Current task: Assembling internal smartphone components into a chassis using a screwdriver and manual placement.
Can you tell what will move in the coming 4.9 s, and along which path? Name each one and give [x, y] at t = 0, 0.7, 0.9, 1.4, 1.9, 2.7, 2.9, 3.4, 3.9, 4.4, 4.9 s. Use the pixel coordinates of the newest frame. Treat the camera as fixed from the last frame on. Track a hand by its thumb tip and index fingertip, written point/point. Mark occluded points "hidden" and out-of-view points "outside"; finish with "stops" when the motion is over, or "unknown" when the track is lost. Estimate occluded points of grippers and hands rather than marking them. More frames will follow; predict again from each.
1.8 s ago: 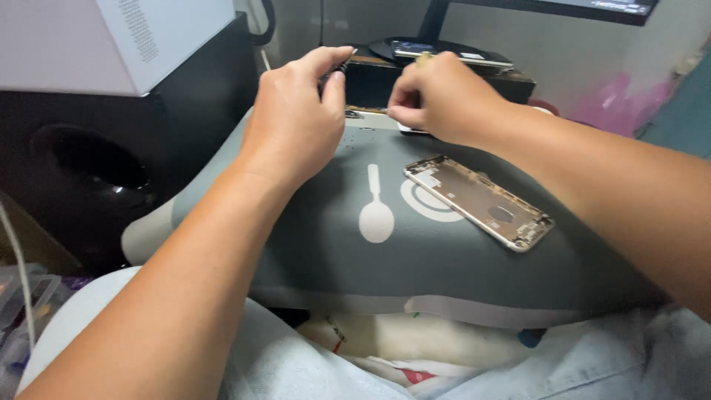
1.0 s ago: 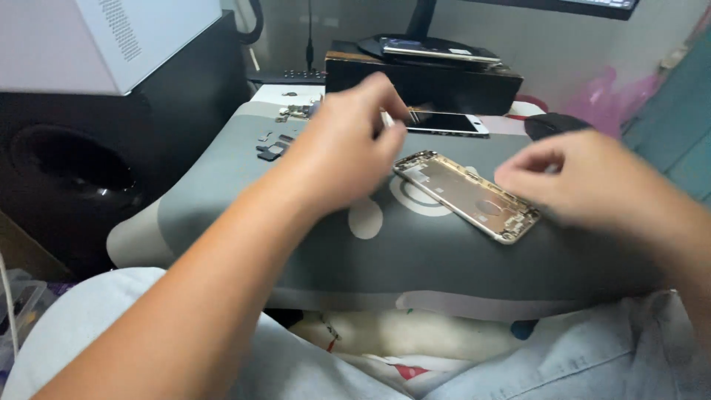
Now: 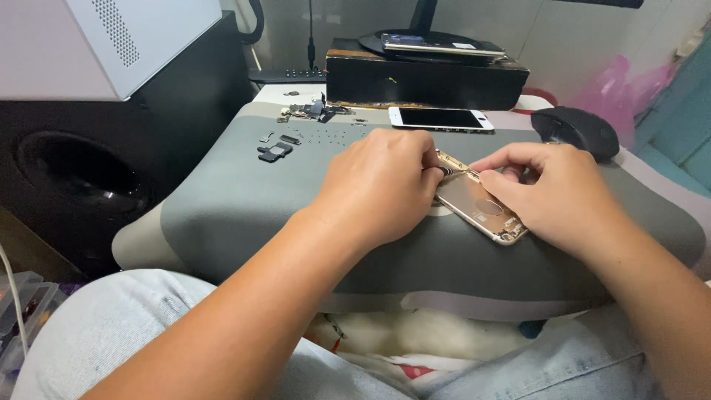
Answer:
black precision screwdriver: [437, 171] [438, 171] [455, 176] [456, 175] [455, 175] [453, 174] [454, 175] [456, 176] [456, 174] hidden hidden
gold phone chassis: [475, 200] [476, 201] [474, 201] [473, 200] [473, 200] [472, 200] [472, 200] [472, 201] [471, 200] [461, 194] [461, 194]
left hand: [426, 168]/[424, 179] [432, 171]/[425, 180] [429, 176]/[426, 184] [440, 169]/[432, 179] [440, 168]/[433, 172] [437, 163]/[432, 172] [440, 166]/[433, 169] [443, 166]/[432, 176] [446, 172]/[438, 177] [338, 161]/[352, 160] [341, 168]/[351, 161]

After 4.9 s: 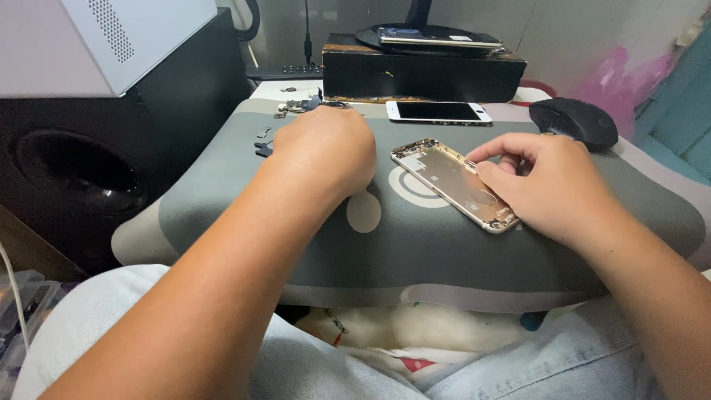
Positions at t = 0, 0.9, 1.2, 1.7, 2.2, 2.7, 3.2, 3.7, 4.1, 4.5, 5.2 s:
black precision screwdriver: hidden [400, 136] [410, 148] [451, 167] [456, 168] [462, 169] hidden hidden hidden hidden hidden
gold phone chassis: [458, 186] [467, 185] [469, 185] [473, 190] [474, 191] [478, 193] [478, 193] [477, 193] [479, 193] [469, 189] [455, 182]
left hand: [338, 162]/[348, 154] [408, 132]/[406, 133] [415, 145]/[412, 150] [439, 166]/[437, 174] [446, 168]/[440, 175] [456, 164]/[437, 170] [451, 158]/[434, 165] [450, 165]/[438, 166] [450, 159]/[435, 168] [442, 148]/[436, 159] [337, 164]/[345, 155]
right hand: [485, 168]/[467, 171] [487, 176]/[475, 175] [489, 176]/[481, 178] [497, 178]/[483, 179] [495, 179]/[481, 179] [495, 178]/[481, 181] [498, 178]/[480, 180] [495, 178]/[480, 178] [492, 177]/[481, 179] [488, 177]/[479, 178] [508, 173]/[464, 162]

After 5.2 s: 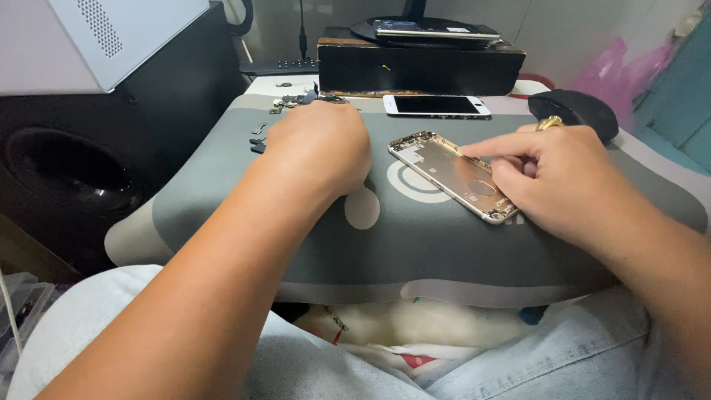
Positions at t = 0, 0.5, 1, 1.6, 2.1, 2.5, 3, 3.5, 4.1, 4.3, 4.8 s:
black precision screwdriver: hidden hidden hidden [330, 106] [301, 52] [289, 41] [287, 53] [264, 49] [270, 47] stops
gold phone chassis: [455, 176] [459, 176] [458, 176] [460, 176] [465, 178] [465, 178] [465, 178] [465, 178] [465, 178] [465, 178] [470, 171]
left hand: [335, 159]/[343, 150] [314, 133]/[335, 124] [322, 150]/[338, 149] [315, 115]/[337, 100] [291, 66]/[313, 32] [278, 55]/[302, 22] [290, 44]/[302, 32] [261, 37]/[255, 63] [272, 40]/[284, 26] [267, 42]/[282, 51] [274, 43]/[274, 26]
right hand: [509, 166]/[464, 155] [496, 161]/[458, 161] [489, 166]/[464, 163] [479, 167]/[475, 170] [384, 92]/[381, 104] [420, 75]/[418, 79] [423, 87]/[382, 96] [401, 94]/[380, 103] [407, 90]/[376, 102] [445, 81]/[423, 88] [454, 191]/[474, 136]

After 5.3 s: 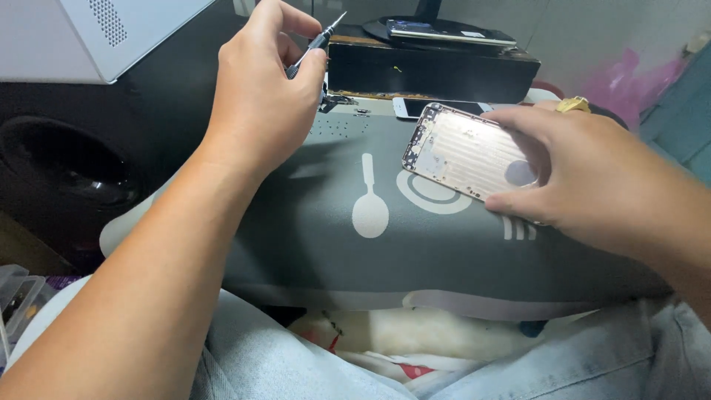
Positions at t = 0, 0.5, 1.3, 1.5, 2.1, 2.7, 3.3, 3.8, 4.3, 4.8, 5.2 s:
black precision screwdriver: [308, 53] [309, 56] [311, 56] [315, 57] [411, 100] [381, 49] [315, 31] [428, 99] [428, 162] [376, 143] [378, 117]
gold phone chassis: [487, 158] [491, 162] [485, 179] [485, 170] [478, 156] [524, 107] [465, 106] stops
dark blue backless smartphone: [450, 32] [450, 32] [450, 32] [450, 32] [450, 32] [450, 32] [450, 32] [446, 30] [466, 14] [516, 175] [504, 180]
left hand: [315, 52]/[315, 38] [320, 52]/[322, 38] [322, 54]/[324, 42] [324, 53]/[325, 40] [435, 113]/[388, 140] [409, 43]/[376, 97] [328, 16]/[343, 66] [415, 91]/[425, 127] [437, 160]/[445, 171] [402, 127]/[378, 145] [416, 74]/[397, 29]
right hand: [488, 206]/[487, 126] [520, 226]/[506, 114] [515, 219]/[523, 138] [491, 197]/[502, 132] [465, 202]/[489, 139] [558, 125]/[554, 128] [503, 101]/[507, 96] [453, 56]/[447, 29] [498, 18]/[501, 14] [549, 192]/[529, 172] [494, 173]/[486, 153]

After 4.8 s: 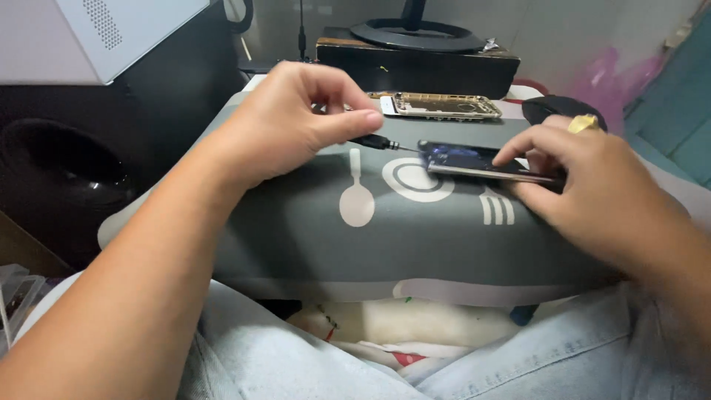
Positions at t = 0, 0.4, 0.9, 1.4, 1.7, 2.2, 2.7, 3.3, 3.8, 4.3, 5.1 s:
black precision screwdriver: [361, 137] [361, 111] [277, 32] [291, 51] [266, 17] [344, 69] [377, 78] [423, 69] [416, 63] [413, 60] [332, 55]
dark blue backless smartphone: [491, 162] [477, 166] [477, 159] [502, 153] [499, 156] [472, 162] [478, 160] [477, 161] [473, 162] [468, 163] [478, 162]
left hand: [384, 121]/[362, 138] [395, 70]/[374, 28] [262, 38]/[287, 44] [292, 61]/[304, 73] [272, 41]/[284, 60] [374, 55]/[365, 80] [402, 89]/[375, 28] [419, 98]/[453, 10] [427, 75]/[438, 8] [413, 78]/[424, 2] [347, 68]/[336, 56]
right hand: [528, 180]/[508, 162] [476, 164]/[468, 146] [476, 152]/[468, 144] [479, 148]/[472, 146] [478, 151]/[471, 148] [464, 157]/[454, 146] [465, 154]/[455, 146] stops

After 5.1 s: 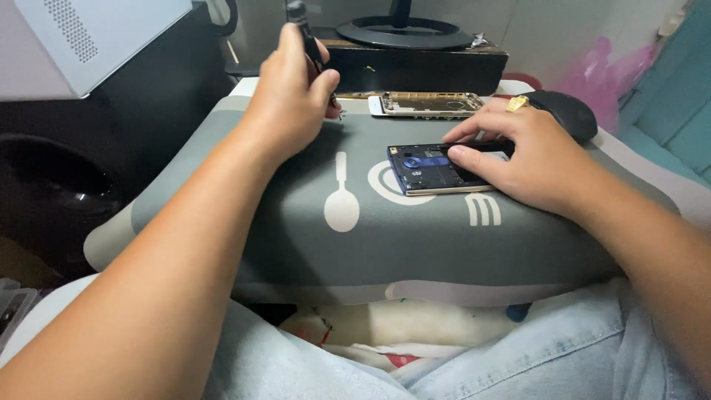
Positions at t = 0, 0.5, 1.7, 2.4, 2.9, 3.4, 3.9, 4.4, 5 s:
black precision screwdriver: [314, 58] [302, 45] [372, 90] [351, 74] [341, 73] [315, 64] [326, 71] [366, 82] [400, 66]
dark blue backless smartphone: [455, 168] [455, 167] [459, 163] [434, 172] stops
left hand: [330, 70]/[318, 59] [326, 55]/[309, 44] [389, 110]/[365, 32] [368, 97]/[336, 21] [358, 95]/[324, 19] [329, 85]/[295, 7] [344, 92]/[309, 14] [380, 105]/[360, 24] [395, 113]/[418, 10]
right hand: [455, 152]/[444, 145] [452, 152]/[444, 146] [443, 182]/[438, 142] [429, 201]/[423, 151] [432, 199]/[424, 153] [447, 190]/[427, 145] stops

